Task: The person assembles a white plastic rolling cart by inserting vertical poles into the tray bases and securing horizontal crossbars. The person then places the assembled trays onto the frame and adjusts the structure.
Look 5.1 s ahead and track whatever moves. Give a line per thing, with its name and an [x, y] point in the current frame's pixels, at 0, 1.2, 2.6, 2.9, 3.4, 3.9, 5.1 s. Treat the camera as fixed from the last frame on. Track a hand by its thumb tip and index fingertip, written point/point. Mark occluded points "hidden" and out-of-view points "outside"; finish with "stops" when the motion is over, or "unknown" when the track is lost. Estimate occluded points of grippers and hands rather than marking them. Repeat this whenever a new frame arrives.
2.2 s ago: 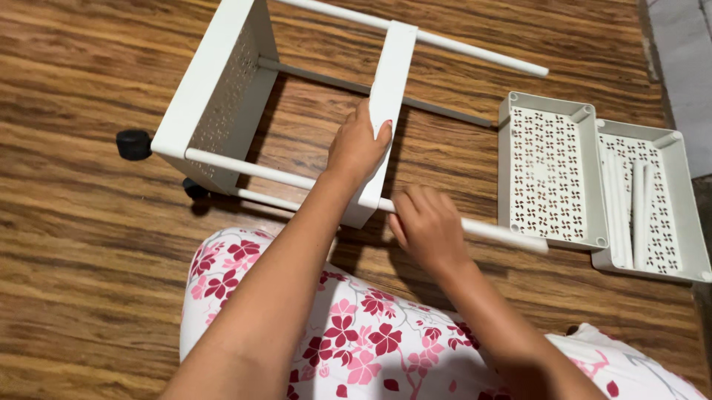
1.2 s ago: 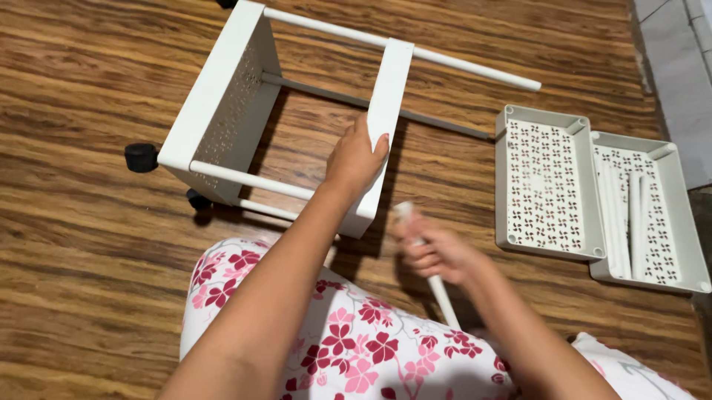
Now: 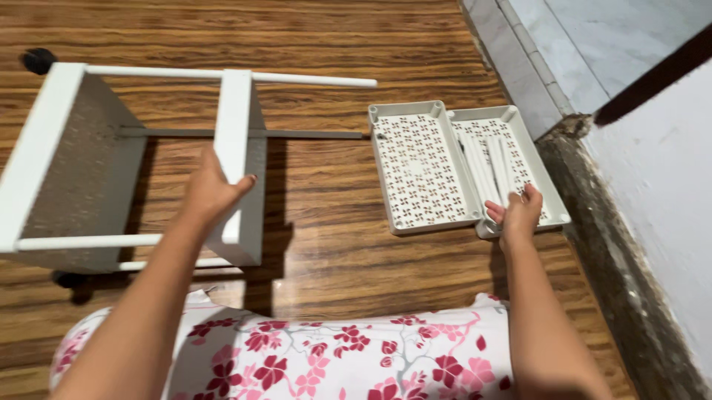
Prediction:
white wheeled cart frame: [145, 167] [120, 173] [90, 177] [82, 173] [87, 167] [85, 168] [135, 165]
white plastic pole: [315, 80] [327, 43] [354, 209] [340, 220] [339, 217] [317, 251] [494, 178]
white plastic pole: [311, 134] [282, 61] [329, 99] [323, 103] [333, 104] [332, 108] [339, 96]
left hand: [252, 181]/[217, 158] [266, 206]/[205, 167] [258, 132]/[235, 79] [253, 134]/[233, 81] [253, 138]/[236, 84] stops
right hand: [513, 194]/[527, 185] [235, 124]/[238, 103] [273, 222]/[301, 218] [253, 240]/[241, 208] [259, 231]/[273, 212] [249, 233]/[261, 224] [526, 209]/[521, 203]

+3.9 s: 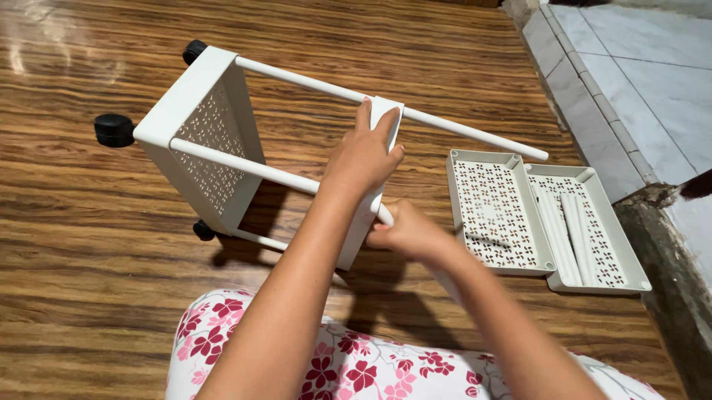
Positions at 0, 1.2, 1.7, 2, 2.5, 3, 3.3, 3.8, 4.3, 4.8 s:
white wheeled cart frame: [273, 156] [311, 159] [298, 156] [277, 152] [280, 171] [283, 182] [281, 181] [287, 187] stops
white plastic pole: [428, 261] [588, 231] [588, 222] hidden hidden hidden hidden hidden hidden hidden
white plastic pole: [476, 134] [476, 127] [474, 122] [492, 139] [456, 214] [458, 248] [455, 260] [458, 253] [453, 247] [456, 256]
left hand: [401, 150]/[394, 106] [402, 148]/[394, 107] [397, 143]/[390, 104] [396, 166]/[391, 118] [367, 241]/[368, 195] [387, 191]/[369, 155] [386, 200]/[370, 164] stops
right hand: [376, 232]/[385, 226] [625, 267]/[619, 261] [608, 248]/[631, 240] [477, 159]/[503, 105] [391, 226]/[395, 220] [394, 253]/[397, 240] [391, 263]/[400, 258] [394, 261]/[402, 247] [388, 279]/[393, 271] [392, 263]/[400, 249]

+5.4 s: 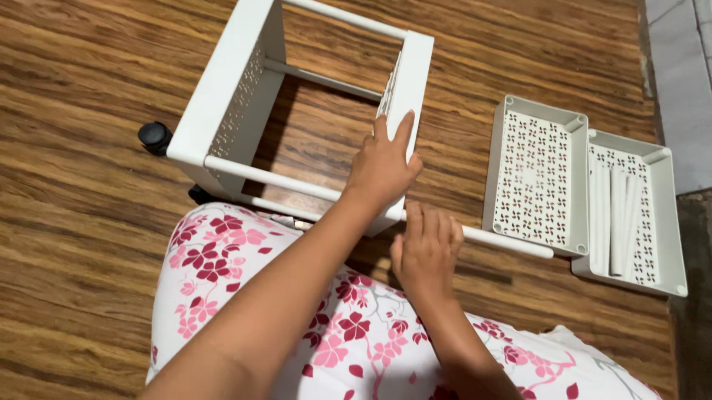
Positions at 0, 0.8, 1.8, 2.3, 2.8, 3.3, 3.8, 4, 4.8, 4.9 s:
white wheeled cart frame: [303, 117] [303, 116] [316, 114] [321, 106] [323, 102] [325, 99] [329, 99] stops
left hand: [416, 158]/[409, 110] [416, 154]/[410, 108] [411, 166]/[410, 123] [413, 171]/[412, 126] stops
right hand: [402, 231]/[410, 205] [410, 229]/[419, 217] [413, 212]/[423, 198] [404, 206]/[415, 205] [414, 203]/[427, 200] [403, 221]/[419, 231] [414, 211]/[423, 206] [412, 224]/[416, 225] [416, 210]/[422, 209] [404, 216]/[417, 221]

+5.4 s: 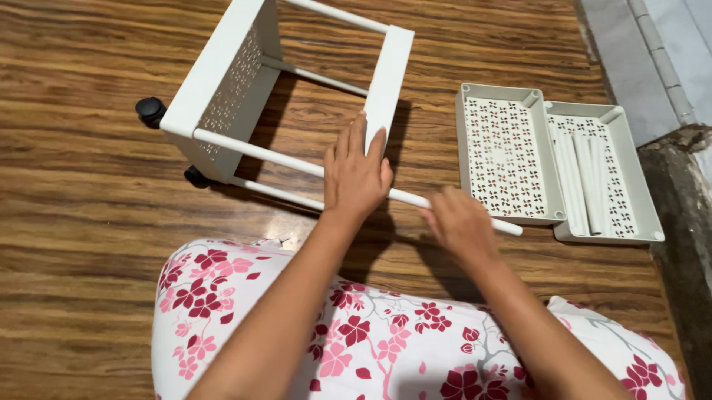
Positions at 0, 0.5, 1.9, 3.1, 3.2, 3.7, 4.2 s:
white plastic pole: [451, 209] [437, 213] [443, 217] [442, 224] [444, 219] [445, 222] [441, 214]
left hand: [383, 162]/[378, 129] [432, 209]/[396, 211] [463, 235]/[430, 228] [445, 232]/[432, 226] [453, 237]/[443, 223] [450, 226]/[440, 219] [441, 199]/[422, 159]
right hand: [421, 212]/[433, 202] [443, 223]/[458, 219] [460, 228]/[472, 218] [445, 249]/[464, 252] [449, 238]/[452, 226] [454, 244]/[465, 252] [458, 228]/[468, 225]

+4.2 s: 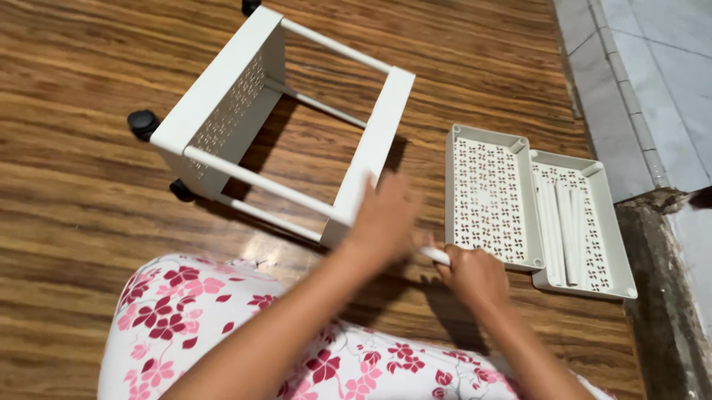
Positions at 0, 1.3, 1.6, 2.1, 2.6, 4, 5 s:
white wheeled cart frame: [280, 131] [281, 138] [283, 138] [283, 137] [298, 137] [336, 152] [365, 161]
white plastic pole: [426, 251] [430, 250] [428, 260] [435, 257] [430, 269] [553, 224] hidden
left hand: [428, 238]/[413, 197] [366, 173]/[348, 165] [367, 173]/[346, 166] [370, 174]/[350, 168] [371, 179]/[352, 172] [429, 178]/[401, 185] [373, 226]/[355, 213]
right hand: [442, 266]/[452, 264] [356, 254]/[379, 257] [360, 238]/[374, 232] [361, 243]/[373, 243] [373, 256]/[376, 268] [585, 255]/[575, 253] [426, 219]/[431, 217]

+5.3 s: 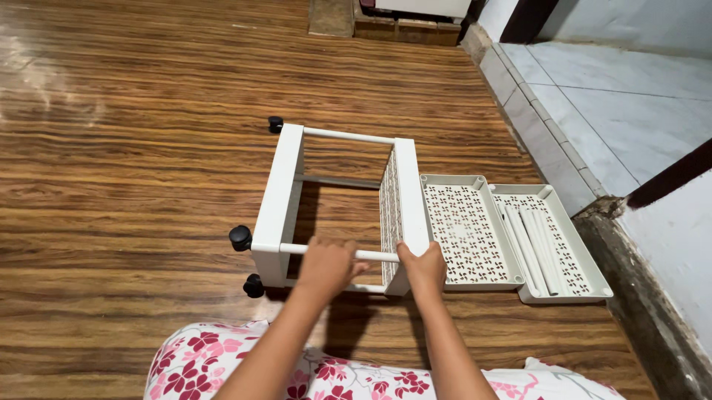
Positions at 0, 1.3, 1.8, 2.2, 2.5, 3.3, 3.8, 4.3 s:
white wheeled cart frame: [339, 211] [336, 218] [333, 210] [336, 197] [341, 215] [338, 212] [325, 219] [313, 225]
left hand: [368, 266]/[353, 252] [421, 253]/[412, 252] [406, 255]/[383, 258] [382, 285]/[366, 280] [417, 249]/[428, 219] [430, 211]/[423, 216] [431, 221]/[430, 226] [417, 219]/[414, 227]
right hand: [398, 244]/[421, 252] [399, 203]/[421, 201] [403, 195]/[421, 207] [414, 236]/[420, 246] [418, 273]/[419, 259] [410, 161]/[446, 158] [401, 163]/[436, 163] [379, 163]/[408, 155]

